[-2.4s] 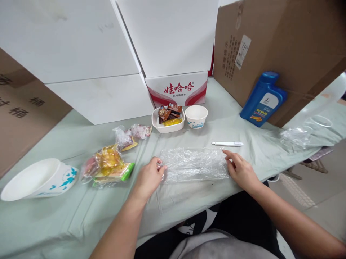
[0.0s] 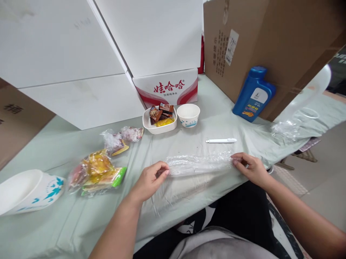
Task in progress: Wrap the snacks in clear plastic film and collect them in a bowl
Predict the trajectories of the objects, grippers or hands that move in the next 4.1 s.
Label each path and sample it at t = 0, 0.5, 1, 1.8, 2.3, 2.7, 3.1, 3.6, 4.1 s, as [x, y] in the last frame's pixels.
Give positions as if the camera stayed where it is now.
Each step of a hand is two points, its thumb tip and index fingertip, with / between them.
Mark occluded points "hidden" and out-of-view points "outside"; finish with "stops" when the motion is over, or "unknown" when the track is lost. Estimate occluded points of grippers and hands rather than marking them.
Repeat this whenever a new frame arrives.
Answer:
clear plastic film sheet: [199, 164] [200, 164] [199, 164] [209, 175] [185, 173] [183, 170] [181, 167] [181, 171] [186, 173]
left hand: [168, 171]/[169, 172] [169, 163]/[167, 164] [193, 186]/[191, 164] [186, 176]/[184, 165] [192, 203]/[192, 199] [184, 209]/[185, 207] [181, 195]/[185, 191] [166, 171]/[175, 170] [177, 175]/[184, 173]
right hand: [234, 162]/[231, 159] [232, 155]/[231, 156] [204, 186]/[202, 160] [244, 190]/[239, 194] [192, 169]/[189, 171] [174, 160]/[171, 156] [174, 152]/[173, 152] [175, 167]/[171, 158] [199, 190]/[190, 190]

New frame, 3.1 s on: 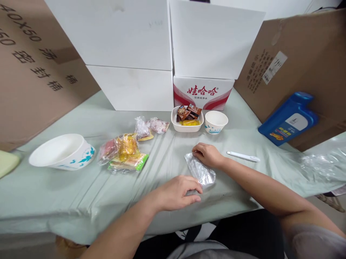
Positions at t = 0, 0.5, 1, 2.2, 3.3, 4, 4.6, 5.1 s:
clear plastic film sheet: [201, 170] [200, 174] [205, 179] [199, 167] hidden hidden hidden hidden
clear plastic film wrapper: [159, 125] [159, 125] [159, 125] [159, 125] [156, 126] [194, 156] [199, 157] [197, 158]
red and white snack packet: [159, 127] [159, 127] [159, 127] [159, 127] [157, 127] [194, 156] [199, 158] [197, 159]
left hand: [199, 199]/[203, 196] [185, 170]/[193, 171] [195, 177]/[202, 177] [195, 176]/[199, 176] [194, 178]/[196, 171] [190, 169]/[196, 163] [189, 168]/[196, 159] [185, 165]/[191, 164]
right hand: [195, 153]/[193, 153] [197, 169]/[193, 158] [216, 200]/[206, 197] [203, 168]/[199, 164] [160, 130]/[157, 123] [205, 163]/[195, 154] [219, 160]/[212, 159] [204, 166]/[196, 163]

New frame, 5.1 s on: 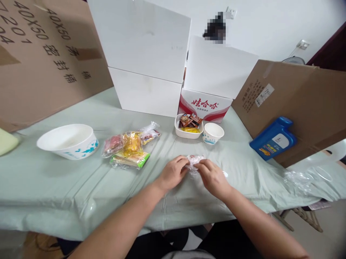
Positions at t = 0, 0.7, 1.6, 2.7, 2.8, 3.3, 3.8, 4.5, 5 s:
clear plastic film wrapper: [195, 163] [196, 162] [208, 167] [207, 177] [206, 178] [207, 176] [210, 171] [201, 168] [204, 171]
red and white snack packet: [195, 163] [196, 162] [207, 167] [205, 169] [204, 169] [215, 156] [198, 117] [186, 125] [186, 125]
left hand: [184, 168]/[190, 167] [187, 165]/[192, 156] [193, 176]/[201, 168] [189, 185]/[195, 164] [190, 186]/[193, 163] [190, 189]/[193, 169] [188, 190]/[190, 169] [200, 202]/[204, 194] [185, 187]/[184, 183]
right hand: [201, 169]/[195, 166] [198, 172]/[199, 156] [225, 177]/[223, 165] [219, 167]/[221, 155] [217, 165]/[214, 157] [214, 158]/[211, 155] [198, 121]/[197, 117] [207, 200]/[202, 179] [231, 204]/[226, 190]

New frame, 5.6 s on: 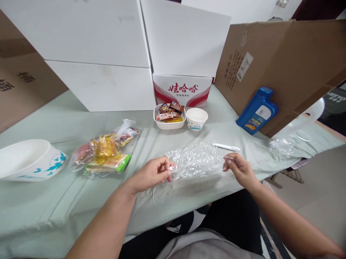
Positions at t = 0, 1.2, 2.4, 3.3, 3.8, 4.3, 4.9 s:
clear plastic film wrapper: [196, 161] [185, 152] [182, 159] [180, 158] [179, 156] [178, 156] [178, 153]
left hand: [172, 174]/[165, 173] [161, 156]/[160, 156] [180, 155]/[174, 153] [178, 155]/[177, 149] [170, 152]/[163, 145] [162, 149]/[157, 147] [159, 150]/[155, 149]
right hand: [227, 160]/[225, 160] [203, 137]/[207, 140] [186, 163]/[183, 155] [187, 163]/[183, 155] [186, 162]/[182, 155] [187, 162]/[182, 155] [193, 155]/[193, 144]

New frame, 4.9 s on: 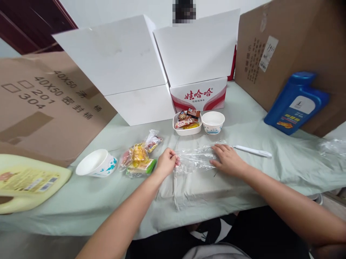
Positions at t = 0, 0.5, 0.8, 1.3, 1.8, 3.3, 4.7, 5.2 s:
clear plastic film wrapper: [196, 158] [200, 161] [203, 161] [201, 158] [195, 158] [209, 164] [224, 177] [209, 171]
left hand: [178, 155]/[175, 154] [176, 150]/[174, 151] [174, 149]/[173, 149] [178, 148]/[178, 147] [178, 148]/[177, 144] [181, 159]/[182, 158] [201, 166]/[202, 158] [210, 199]/[213, 183]
right hand: [210, 161]/[211, 149] [202, 160]/[195, 145] [215, 150]/[213, 151] [217, 147]/[215, 147] [204, 176]/[201, 157] [240, 163]/[240, 164] [255, 198]/[245, 194] [216, 167]/[209, 165]

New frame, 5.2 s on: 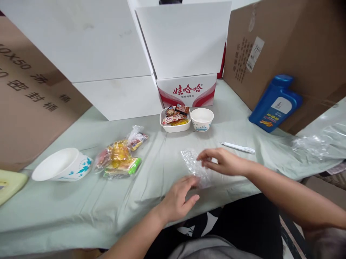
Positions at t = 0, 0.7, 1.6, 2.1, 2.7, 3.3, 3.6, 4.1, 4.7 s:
clear plastic film wrapper: [197, 169] [189, 166] [195, 171] [193, 163] [195, 161] [200, 112] hidden hidden hidden
film-wrapped purple and yellow snack: [137, 139] [137, 139] [137, 139] [137, 139] [137, 139] [137, 139] [137, 139] [137, 139] [191, 154]
left hand: [198, 197]/[201, 181] [192, 189]/[200, 182] [189, 174]/[193, 174] [184, 170]/[192, 172] [189, 172]/[194, 171] [184, 169]/[186, 170] [185, 170]/[186, 170] [186, 172]/[187, 169] [183, 166]/[188, 157]
right hand: [205, 165]/[197, 163] [181, 153]/[182, 153] [200, 190]/[195, 188] [194, 156]/[195, 157] [201, 149]/[199, 148] [203, 117]/[199, 116] [194, 116]/[200, 120] [141, 147]/[131, 134] [200, 163]/[192, 153]

